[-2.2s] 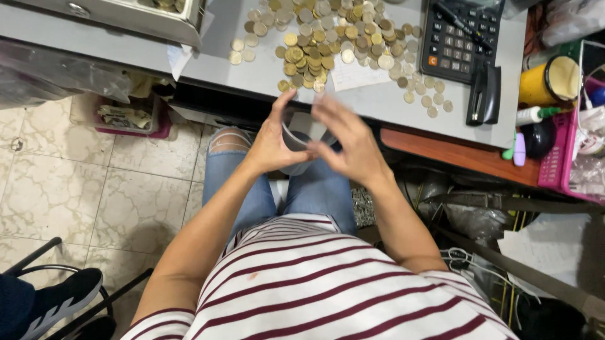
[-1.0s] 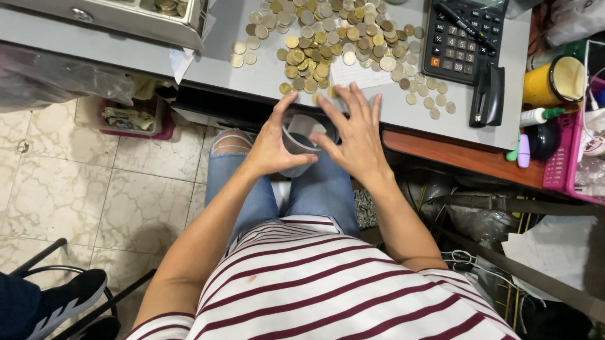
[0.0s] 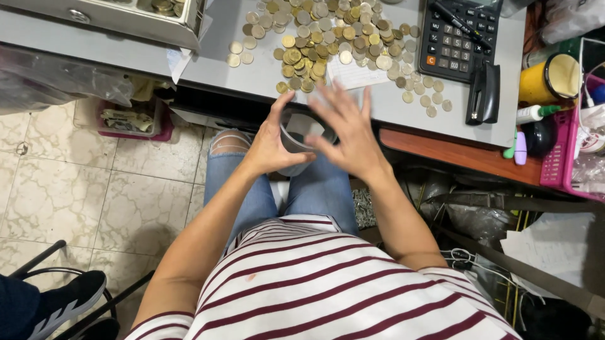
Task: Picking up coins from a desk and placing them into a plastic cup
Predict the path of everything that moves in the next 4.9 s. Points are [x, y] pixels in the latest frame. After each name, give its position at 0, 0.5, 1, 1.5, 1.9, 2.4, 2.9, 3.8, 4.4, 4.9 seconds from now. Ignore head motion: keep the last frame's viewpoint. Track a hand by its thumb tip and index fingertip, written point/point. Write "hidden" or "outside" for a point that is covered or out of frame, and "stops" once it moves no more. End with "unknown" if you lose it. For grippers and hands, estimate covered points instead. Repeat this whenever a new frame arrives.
clear plastic cup: [303, 133] [302, 132] [302, 134] [291, 132] stops
left hand: [314, 158]/[293, 89] [315, 159]/[294, 88] [314, 158]/[293, 88] [308, 155]/[274, 85] [304, 156]/[268, 85] stops
right hand: [302, 140]/[304, 99] [299, 129]/[309, 79] [301, 127]/[315, 83] [289, 150]/[298, 105] [279, 143]/[284, 96] [288, 129]/[293, 88] [285, 137]/[292, 102] [288, 138]/[294, 95] [286, 131]/[297, 92] [288, 129]/[300, 84]

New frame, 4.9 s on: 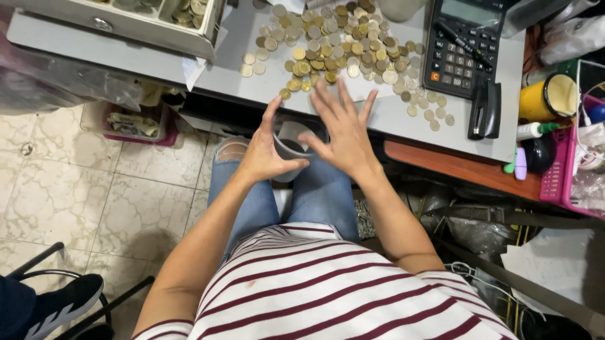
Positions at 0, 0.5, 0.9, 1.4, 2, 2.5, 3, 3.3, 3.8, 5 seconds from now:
right hand: [295, 137]/[309, 94] [303, 133]/[319, 87] [305, 123]/[320, 77] [309, 138]/[321, 95] [304, 161]/[299, 138] [294, 136]/[306, 87] [292, 114]/[310, 70] [299, 133]/[305, 103] [294, 137]/[305, 100] [289, 139]/[300, 87]

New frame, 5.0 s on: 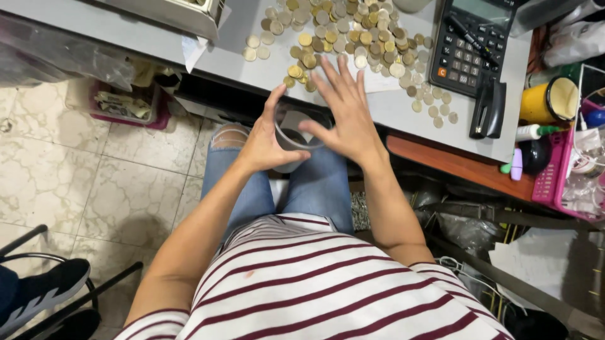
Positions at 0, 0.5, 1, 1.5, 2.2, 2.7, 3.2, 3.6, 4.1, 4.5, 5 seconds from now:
white paper slip: [377, 80] [377, 80] [377, 80] [377, 80] [377, 80] [377, 80] [377, 80] [377, 80] [364, 73] [393, 81] [393, 72]
pile of gold and silver coins: [352, 36] [352, 36] [352, 36] [352, 36] [352, 36] [352, 36] [352, 36] [352, 36] [371, 31] [370, 38] [366, 29]
right hand: [294, 127]/[308, 73] [290, 140]/[296, 96] [301, 135]/[310, 95] [291, 130]/[297, 87] [291, 145]/[289, 112] [295, 148]/[289, 110] [292, 122]/[299, 72] [298, 151]/[297, 113] [360, 59]/[395, 25] [305, 94]/[315, 51] [315, 127]/[326, 94]

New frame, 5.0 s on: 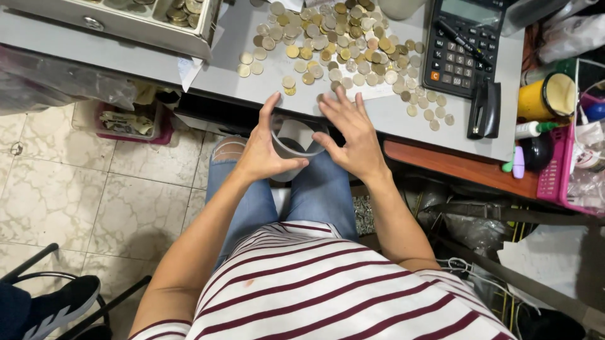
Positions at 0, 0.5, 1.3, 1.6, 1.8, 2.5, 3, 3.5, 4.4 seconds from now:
pile of gold and silver coins: [348, 51] [348, 51] [348, 51] [348, 51] [348, 51] [348, 51] [348, 51] [348, 51] [351, 35]
right hand: [308, 137]/[317, 104] [303, 140]/[307, 109] [295, 117]/[313, 73] [271, 120]/[284, 80] [274, 128]/[285, 87] [311, 109]/[326, 72] [308, 103]/[325, 69] [307, 114]/[321, 76] [303, 88]/[320, 52]

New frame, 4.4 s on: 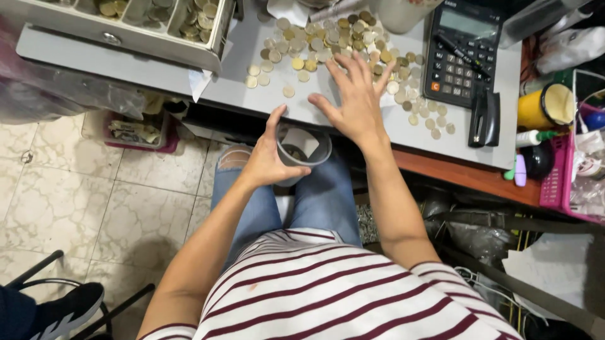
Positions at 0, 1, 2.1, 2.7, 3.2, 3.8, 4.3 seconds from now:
pile of gold and silver coins: [355, 47] [360, 52] [374, 50] [378, 51] [375, 59] stops
right hand: [308, 97]/[325, 63] [276, 120]/[278, 85] [309, 81]/[314, 42] [294, 74]/[312, 33] [298, 133]/[305, 85] [297, 161]/[292, 132] [304, 158]/[293, 129]

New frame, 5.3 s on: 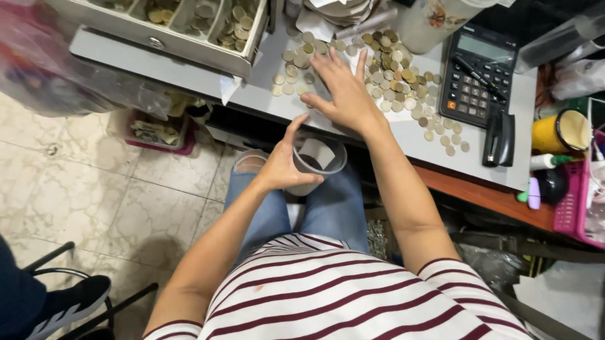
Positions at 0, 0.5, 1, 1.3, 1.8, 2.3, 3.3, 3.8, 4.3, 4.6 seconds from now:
clear plastic cup: [317, 157] [317, 156] [294, 150] [283, 146] [304, 161] [323, 167] [352, 162] [346, 164] stops
left hand: [320, 180]/[306, 116] [320, 181]/[306, 117] [304, 174]/[268, 108] [295, 168]/[253, 104] [308, 190]/[279, 118] [324, 196]/[304, 124] [352, 191]/[348, 120] [344, 190]/[343, 127] stops
right hand: [302, 96]/[308, 57] [317, 126]/[325, 92] [281, 110]/[282, 86] [262, 99]/[273, 78] [344, 137]/[354, 121] [349, 123]/[368, 96] [383, 149]/[408, 124] [373, 126]/[392, 96] [372, 131]/[382, 105] [373, 124]/[387, 95]

